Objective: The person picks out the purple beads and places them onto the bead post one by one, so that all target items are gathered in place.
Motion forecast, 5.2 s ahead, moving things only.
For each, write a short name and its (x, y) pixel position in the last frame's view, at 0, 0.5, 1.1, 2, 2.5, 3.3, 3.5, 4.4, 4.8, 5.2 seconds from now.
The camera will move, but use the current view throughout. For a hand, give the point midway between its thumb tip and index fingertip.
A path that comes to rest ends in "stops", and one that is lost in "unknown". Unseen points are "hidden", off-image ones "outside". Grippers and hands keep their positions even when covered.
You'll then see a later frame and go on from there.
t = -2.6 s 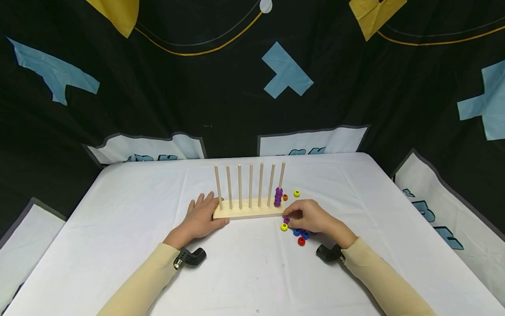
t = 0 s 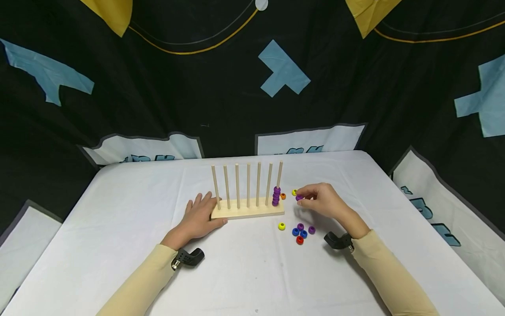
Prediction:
purple bead: (299, 197) (299, 190) (296, 171) (288, 159) (285, 159) (281, 161) (281, 163) (278, 185) stops
right hand: (290, 198) (290, 191) (288, 172) (279, 160) (276, 160) (274, 163) (274, 164) (275, 165) (279, 168) (285, 175)

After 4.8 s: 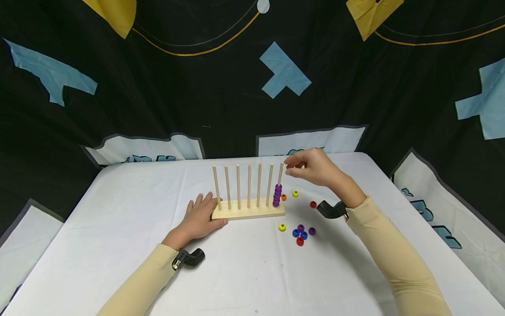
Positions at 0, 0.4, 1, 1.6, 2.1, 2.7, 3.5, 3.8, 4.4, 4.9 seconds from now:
right hand: (280, 169) (286, 176) (291, 188) (300, 205) (305, 216) (304, 221) (302, 230) stops

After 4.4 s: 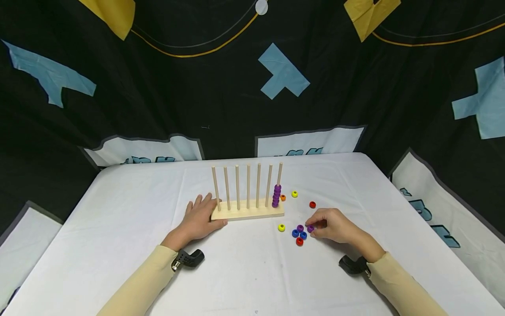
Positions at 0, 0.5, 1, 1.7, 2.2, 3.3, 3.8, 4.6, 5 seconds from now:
purple bead: (310, 228) (310, 227) (310, 227) (311, 223) (308, 215) (302, 179) (293, 162) (283, 159) (282, 162)
right hand: (301, 229) (301, 228) (301, 228) (302, 224) (299, 216) (294, 181) (285, 164) (274, 162) (273, 164)

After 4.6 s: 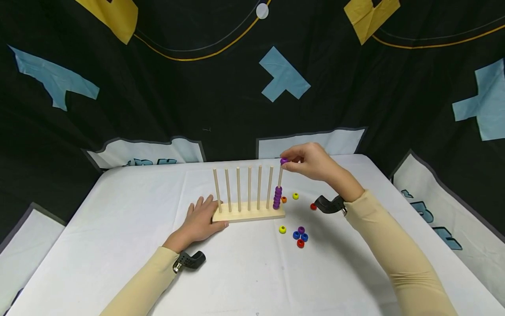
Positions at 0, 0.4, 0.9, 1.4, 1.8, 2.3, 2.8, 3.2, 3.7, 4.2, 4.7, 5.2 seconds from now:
purple bead: (284, 161) (283, 164) (282, 165) (279, 185) stops
right hand: (275, 163) (274, 165) (275, 167) (277, 170) (283, 178) (289, 188) (292, 197) (294, 204) (296, 212) (295, 219) (294, 224) (293, 227)

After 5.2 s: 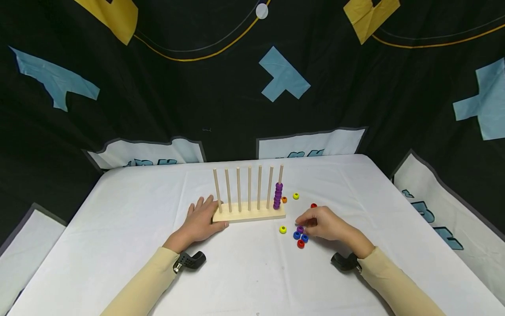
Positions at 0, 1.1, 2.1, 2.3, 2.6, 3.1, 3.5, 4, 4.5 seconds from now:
purple bead: (301, 229) (300, 224) (300, 223) (299, 221) (296, 214) (296, 186) (287, 165) (283, 163) (282, 165)
right hand: (293, 227) (293, 225) (293, 223) (291, 221) (289, 215) (287, 187) (279, 167) (275, 164) (274, 166)

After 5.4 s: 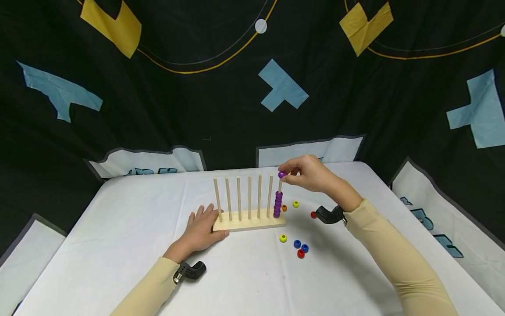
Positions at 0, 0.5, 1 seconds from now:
purple bead: (282, 175) (280, 189) (280, 189)

